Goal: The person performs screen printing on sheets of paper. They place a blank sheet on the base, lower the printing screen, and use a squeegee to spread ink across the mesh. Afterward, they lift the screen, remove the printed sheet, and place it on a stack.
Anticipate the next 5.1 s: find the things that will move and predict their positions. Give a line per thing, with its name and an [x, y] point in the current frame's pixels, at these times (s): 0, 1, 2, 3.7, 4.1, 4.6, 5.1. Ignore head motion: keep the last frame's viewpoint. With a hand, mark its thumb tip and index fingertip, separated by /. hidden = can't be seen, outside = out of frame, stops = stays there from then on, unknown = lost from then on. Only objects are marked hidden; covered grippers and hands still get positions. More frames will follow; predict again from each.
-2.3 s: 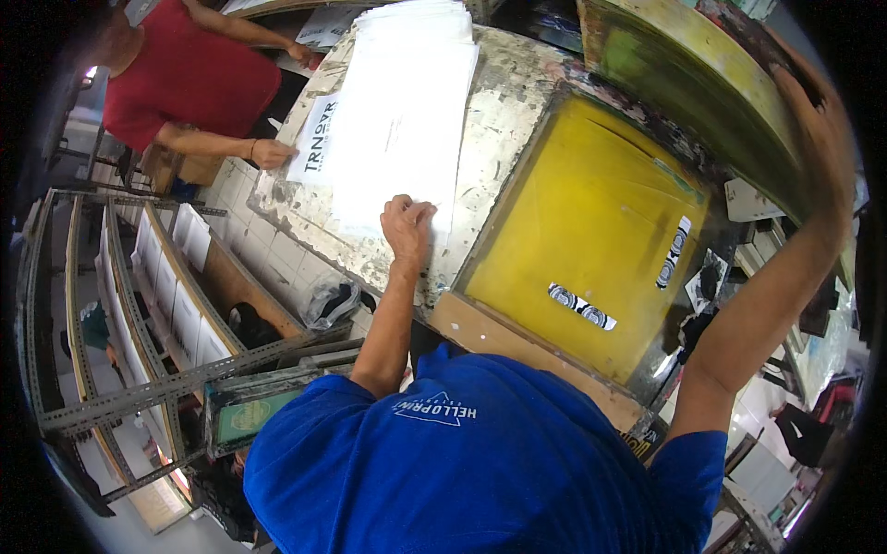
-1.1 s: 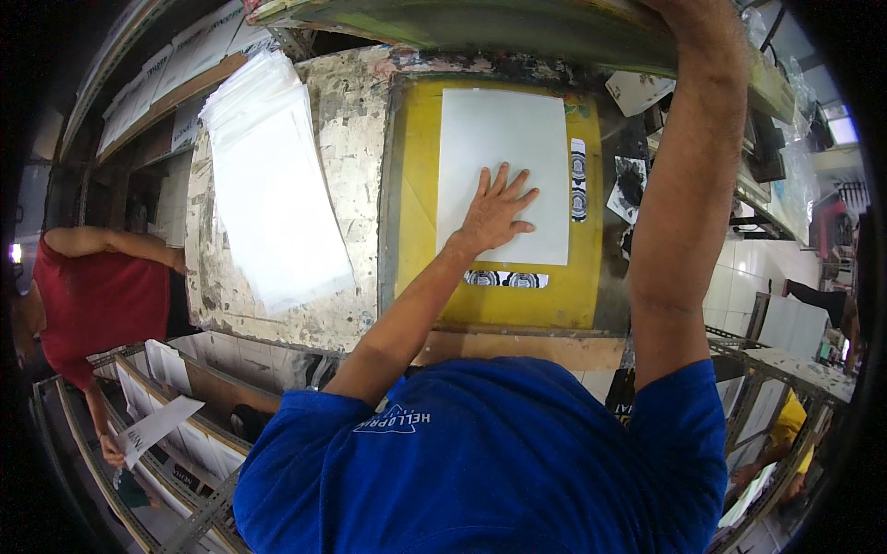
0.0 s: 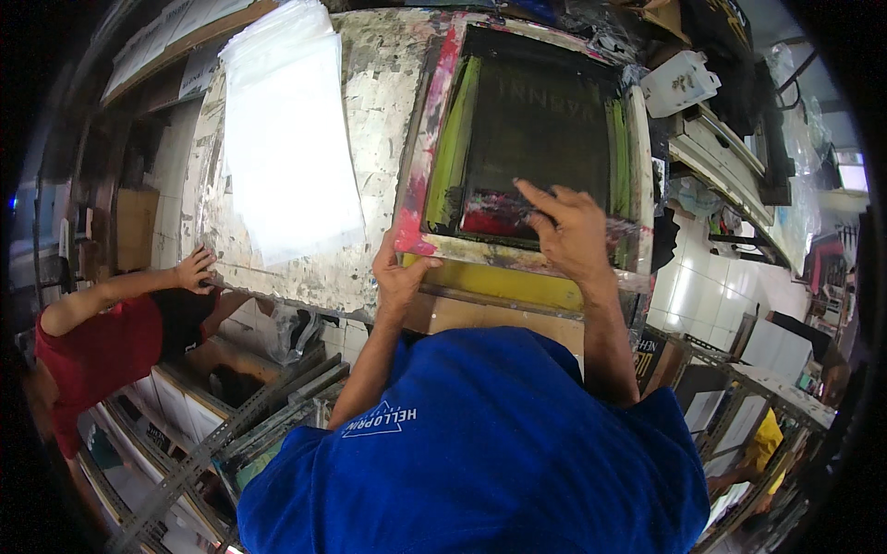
wooden printing screen frame: [534, 145] [518, 147] [555, 110] [542, 148] [536, 154] stops
red ink-stained squeegee: [510, 217] [529, 56] [654, 131] [546, 37] stops
small dark ink pad: hidden hidden hidden hidden [647, 175] [593, 212] [575, 218]
left hand: [441, 261]/[408, 219] [439, 269]/[410, 233] [460, 206]/[440, 196] [406, 242]/[388, 211] [409, 254]/[398, 231] [419, 254]/[397, 226] [422, 254]/[406, 228]
right hand: [526, 224]/[520, 186] [532, 58]/[521, 20] [652, 204]/[650, 126] [596, 274]/[604, 226] [650, 185]/[647, 170] [588, 218]/[593, 199] [564, 222]/[568, 216]

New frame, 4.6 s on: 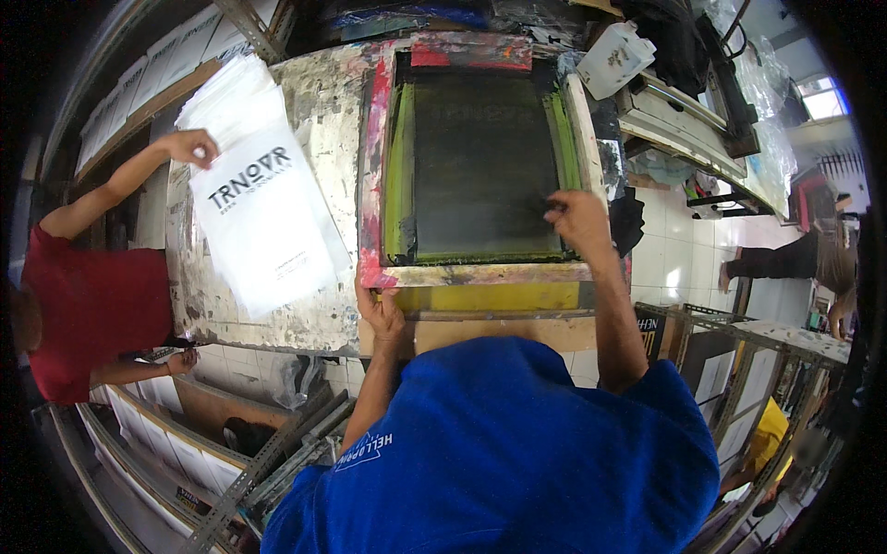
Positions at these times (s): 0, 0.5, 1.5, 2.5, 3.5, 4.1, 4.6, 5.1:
wooden printing screen frame: [481, 163] [480, 165] [478, 166] [504, 154] [490, 156] [489, 157] [493, 159] [500, 149]
black cloth rag: [626, 222] [626, 222] [626, 222] hidden [576, 289] hidden hidden [577, 249]
small dark ink pad: [553, 209] [536, 219] [562, 208] hidden hidden hidden hidden hidden
left hand: [391, 283]/[366, 260] [394, 283]/[374, 261] [390, 284]/[375, 268] [349, 243]/[331, 222] [368, 263]/[319, 235] [386, 278]/[340, 247] [385, 276]/[341, 245] [355, 232]/[303, 194]
right hand: [548, 217]/[551, 196] [526, 225]/[529, 218] [573, 210]/[577, 200] [647, 225]/[647, 213] [601, 271]/[588, 253] [547, 197]/[529, 188] [577, 205]/[558, 191] [596, 230]/[624, 220]

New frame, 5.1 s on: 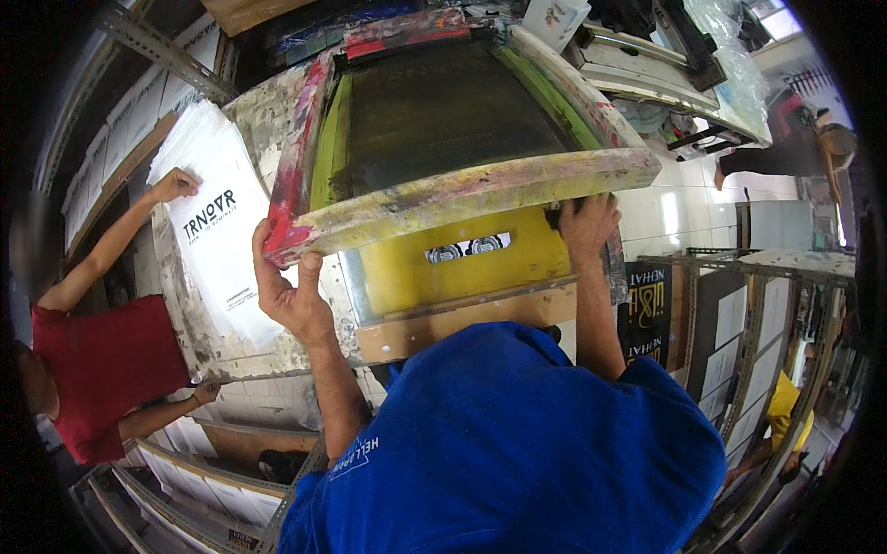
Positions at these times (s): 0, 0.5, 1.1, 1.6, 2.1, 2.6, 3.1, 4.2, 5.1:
wooden printing screen frame: [443, 132] [442, 139] [427, 155] [414, 158] [426, 158] [428, 147] [419, 155] [422, 152] [424, 161]
red ink-stained squeegee: [406, 32] [406, 32] [406, 32] [393, 50] [393, 38] [384, 41] [388, 41] [413, 22] [428, 86]
black cloth rag: [559, 215] [584, 193] [613, 167] stops
left hand: [320, 246]/[267, 221] [353, 265]/[316, 246] [394, 288]/[365, 270] [401, 285]/[362, 265] [403, 284]/[364, 263] [399, 285]/[365, 267] [402, 286]/[363, 265] [405, 283]/[362, 262] [400, 276]/[357, 256]
right hand: [573, 191]/[601, 175] [600, 174]/[617, 149] [465, 77]/[464, 30] [427, 47]/[406, 22] [427, 37]/[412, 17] [420, 36]/[406, 18] [423, 39]/[409, 20] [449, 24]/outside [487, 81]/[470, 52]

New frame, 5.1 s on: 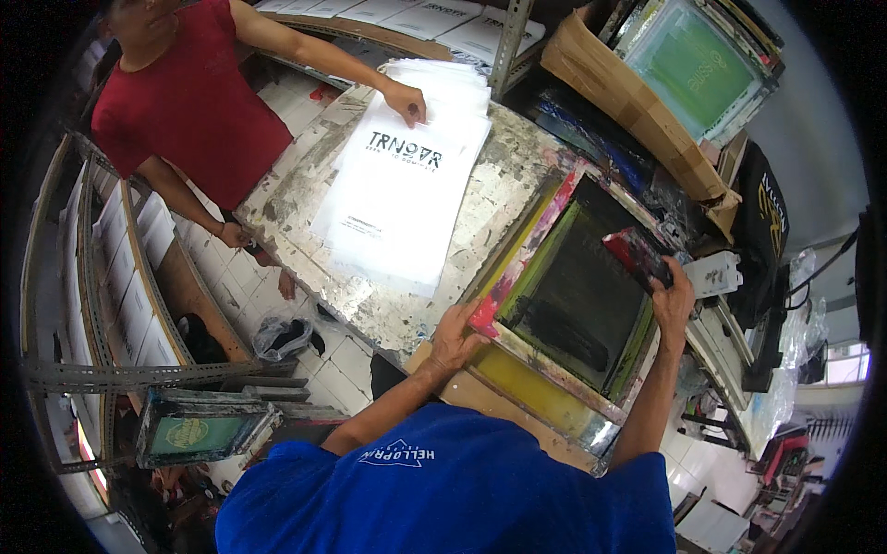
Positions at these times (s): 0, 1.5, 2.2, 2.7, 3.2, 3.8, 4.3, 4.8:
wooden printing screen frame: [582, 291] [581, 285] [579, 288] [589, 287] [585, 287] [595, 279] [650, 264] [670, 213]
red ink-stained squeegee: [639, 259] [609, 325] [627, 212] [628, 199] [620, 201] [588, 301] [670, 250] [705, 188]
left hand: [490, 339]/[480, 297] [499, 336]/[489, 296] [490, 342]/[472, 294] [478, 342]/[465, 302] [480, 338]/[469, 302] [492, 333]/[479, 288] [498, 247]/[485, 207] [415, 240]/[408, 239]
right hand: [657, 285]/[666, 260] [628, 348]/[638, 329] [642, 236]/[647, 212] [639, 222]/[644, 202] [629, 219]/[633, 199] [607, 329]/[616, 295] [681, 285]/[702, 247] [727, 221]/[733, 194]

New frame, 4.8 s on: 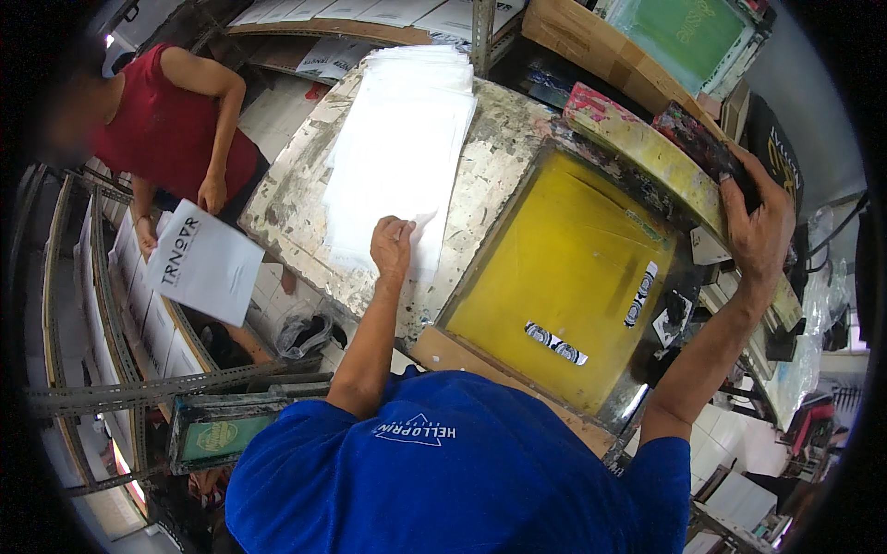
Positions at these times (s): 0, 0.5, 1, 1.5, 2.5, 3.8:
wooden printing screen frame: [665, 173] [679, 162] [700, 173] [703, 174] [696, 182] [591, 262]
red ink-stained squeegee: [697, 141] [708, 128] hidden hidden hidden [604, 215]
white sheet: [399, 180] [473, 235] [582, 256] [589, 271] [598, 274] hidden
left hand: [415, 225]/[409, 225] [487, 267]/[483, 236] [590, 302]/[602, 269] [593, 320]/[609, 286] [604, 309]/[616, 262] [494, 337]/[476, 281]
right hand: [729, 178]/[733, 148] [736, 160]/[737, 133] [741, 142]/[741, 131] [741, 140]/[736, 134] [737, 152]/[735, 141] [617, 232]/[618, 216]

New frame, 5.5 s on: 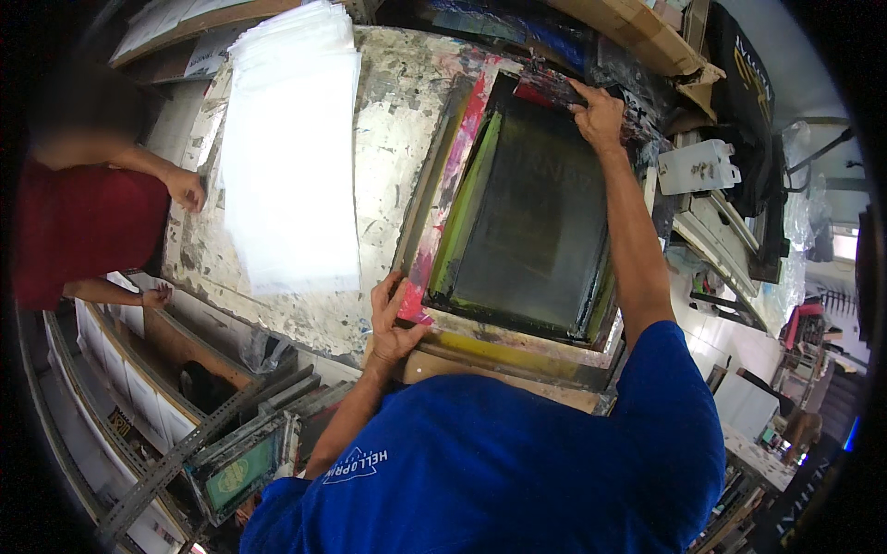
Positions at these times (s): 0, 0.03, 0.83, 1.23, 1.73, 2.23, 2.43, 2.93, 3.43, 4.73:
wooden printing screen frame: [527, 208] [527, 207] [585, 230] [697, 166] [694, 123] [660, 88] [659, 102] [654, 89] [663, 108] [665, 167]
red ink-stained squeegee: [554, 91] [556, 91] [576, 274] [707, 81] [697, 51] [719, 40] [714, 36] [712, 29] [736, 55] hidden
white sheet: hidden hidden [538, 340] [538, 340] [568, 235] [360, 184] [296, 202] [194, 270] [194, 270] hidden
white sheet: hidden hidden hidden hidden hidden hidden hidden [289, 174] [406, 209] [558, 251]
left hand: [433, 324]/[410, 279] [434, 324]/[410, 279] [451, 278]/[372, 209] [485, 113]/[477, 96] [479, 115]/[476, 114] [255, 198]/[253, 200] [209, 242]/[210, 245] [341, 223]/[328, 209] [424, 246]/[411, 210] [547, 276]/[529, 189]
right hand: [572, 105]/[570, 77] [573, 106]/[571, 78] [610, 318]/[622, 254] [764, 164]/[751, 74] [769, 108]/[751, 50] [766, 94]/[756, 42] [759, 85]/[750, 30] [752, 81]/[743, 38] [760, 94]/[756, 46] [732, 165]/[727, 109]

